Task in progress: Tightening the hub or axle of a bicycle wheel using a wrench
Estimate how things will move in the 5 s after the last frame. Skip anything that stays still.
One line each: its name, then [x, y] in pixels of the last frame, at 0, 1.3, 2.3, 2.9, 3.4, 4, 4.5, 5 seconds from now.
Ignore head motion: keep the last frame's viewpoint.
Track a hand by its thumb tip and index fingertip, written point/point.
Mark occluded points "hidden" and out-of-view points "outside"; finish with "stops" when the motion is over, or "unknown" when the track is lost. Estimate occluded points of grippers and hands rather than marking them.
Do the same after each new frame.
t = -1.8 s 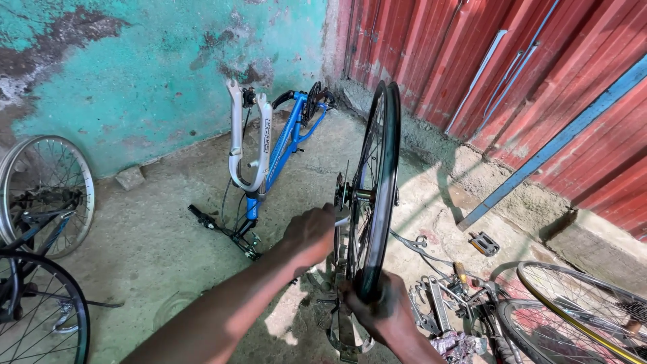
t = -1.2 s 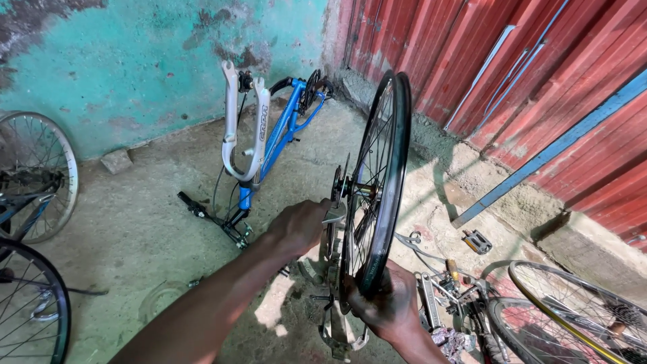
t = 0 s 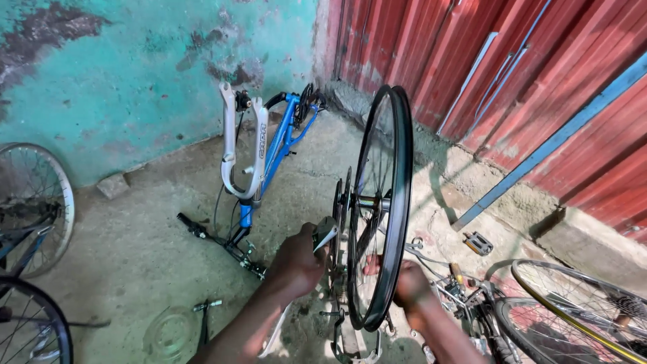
black spoked bicycle wheel: [379, 205] [386, 209] [388, 207] [391, 217] [384, 213] [388, 212] [390, 211] [390, 206]
silver adjustable wrench: [301, 278] [323, 248] [331, 247] [311, 293] [314, 300] [311, 298] stops
left hand: [318, 253]/[316, 237] [318, 258]/[312, 243] [328, 257]/[319, 242] [333, 265]/[325, 249] [340, 277]/[331, 260] [339, 276]/[333, 260] [342, 278]/[336, 260] [335, 271]/[327, 253]
right hand: [400, 250]/[380, 258] [436, 234]/[422, 240] [403, 304]/[418, 286] [406, 278]/[396, 282] [401, 331]/[398, 322] [396, 328]/[404, 317] [391, 316]/[399, 314] [396, 274]/[379, 272]

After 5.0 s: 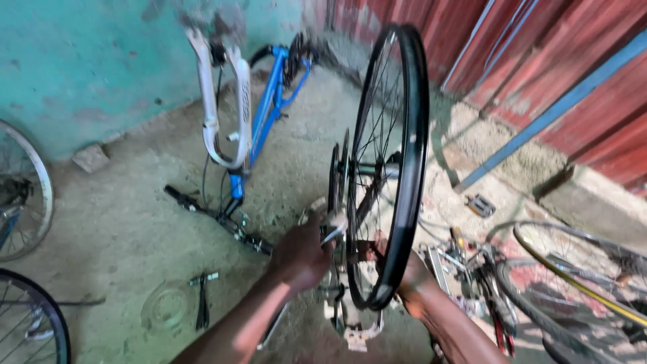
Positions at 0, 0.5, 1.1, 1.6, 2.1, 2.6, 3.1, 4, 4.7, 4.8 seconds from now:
black spoked bicycle wheel: [386, 169] [388, 179] stops
silver adjustable wrench: [306, 269] [299, 269] [300, 272] [300, 274] [297, 279] [296, 309] [290, 312] [294, 312] [295, 322] [292, 320]
left hand: [329, 243]/[320, 224] [320, 245]/[313, 225] [326, 247]/[318, 229] [327, 249]/[319, 230] [329, 253]/[321, 236] [317, 271]/[309, 274] [320, 282]/[307, 282] [320, 276]/[314, 277] [337, 283]/[317, 284] [325, 271]/[316, 295]
right hand: [395, 242]/[376, 240] [449, 218]/[429, 224] [410, 229]/[402, 237] [402, 233]/[393, 241] [400, 234]/[391, 247] [399, 234]/[393, 251] [399, 236]/[392, 250] [407, 231]/[399, 246] [414, 225]/[410, 245] [413, 225]/[409, 245]

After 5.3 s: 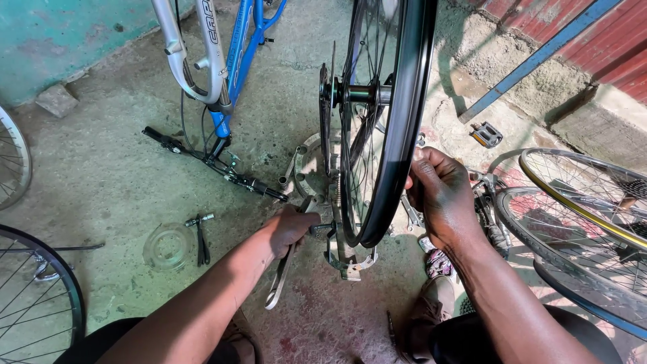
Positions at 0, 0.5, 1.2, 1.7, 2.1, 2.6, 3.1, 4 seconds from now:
black spoked bicycle wheel: [386, 97] [386, 97] [385, 97] [386, 94] [379, 86] [382, 96] [372, 78] [379, 84]
silver adjustable wrench: [288, 252] [291, 240] [285, 250] [286, 233] [290, 221] [293, 199] [294, 201] [302, 196]
left hand: [319, 215]/[308, 220] [318, 194]/[308, 190] [320, 227]/[306, 214] [306, 192]/[299, 187] [306, 177]/[301, 167] [310, 169]/[305, 168] [310, 165]/[307, 161] [318, 158]/[316, 157]
right hand: [415, 148]/[410, 171] [413, 148]/[409, 171] [409, 151]/[406, 173] [397, 158]/[399, 180] [391, 177]/[385, 185] [372, 216]/[365, 217] [522, 73]/[461, 63] [451, 144]/[427, 156]

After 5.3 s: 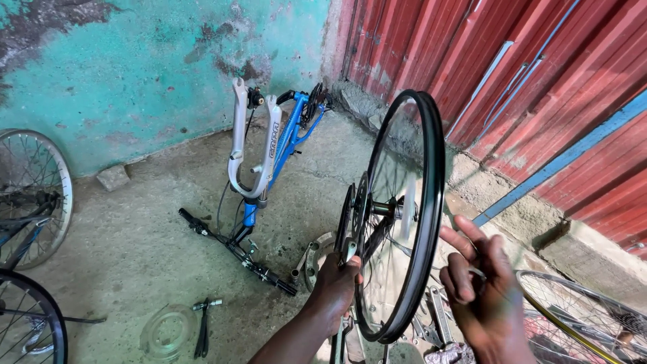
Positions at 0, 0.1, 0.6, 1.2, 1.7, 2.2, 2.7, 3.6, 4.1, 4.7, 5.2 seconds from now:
right hand: [494, 235]/[455, 226] [467, 242]/[443, 241] [446, 269]/[420, 239] [413, 261]/[399, 256] [476, 265]/[449, 260] [410, 296]/[429, 290] [417, 298]/[429, 288] [527, 263]/[491, 244] [422, 298]/[439, 279] [420, 296]/[437, 276] [417, 310]/[429, 306]

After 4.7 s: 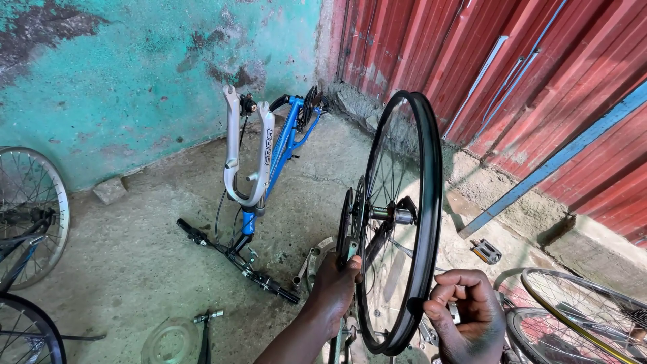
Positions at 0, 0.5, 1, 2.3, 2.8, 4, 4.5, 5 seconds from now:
silver adjustable wrench: [343, 293] [343, 294] [343, 295] [351, 250] [353, 254] [354, 243] [350, 246] [349, 248]
left hand: [354, 259]/[357, 267] [354, 262]/[357, 270] [356, 262]/[358, 269] [353, 266]/[344, 238] [347, 274]/[345, 243] [335, 259]/[335, 237] [331, 258]/[326, 236] [330, 246]/[342, 225]
right hand: [423, 302]/[440, 280] [421, 316]/[433, 312] [424, 310]/[429, 302] outside/[418, 360] [390, 353]/[414, 350] [387, 327]/[395, 325] [378, 329]/[387, 339] [376, 330]/[392, 345]

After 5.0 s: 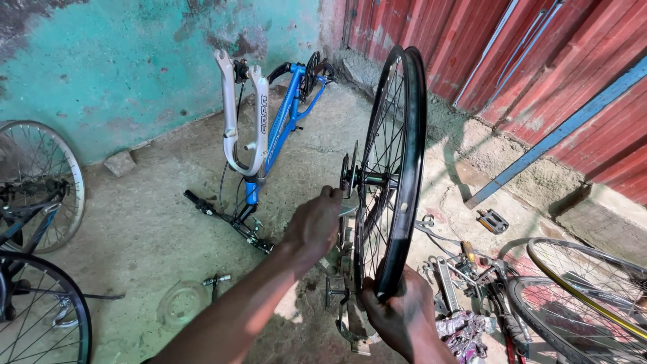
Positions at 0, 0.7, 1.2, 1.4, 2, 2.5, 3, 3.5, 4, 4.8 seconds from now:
left hand: [325, 209]/[338, 190] [325, 219]/[329, 205] [334, 196]/[338, 205] [332, 202]/[339, 201] [330, 206]/[338, 187] [328, 214]/[338, 199] [333, 222]/[337, 210] [324, 226]/[338, 206] [331, 223]/[336, 207] [327, 224]/[336, 197]
right hand: [368, 288]/[382, 301] [344, 298]/[383, 269] [369, 292]/[378, 291] [366, 290]/[376, 296] [358, 301]/[369, 304] [345, 314]/[366, 309] [356, 304]/[364, 305] [356, 316]/[358, 305] [385, 295]/[403, 275] [367, 290]/[391, 276]

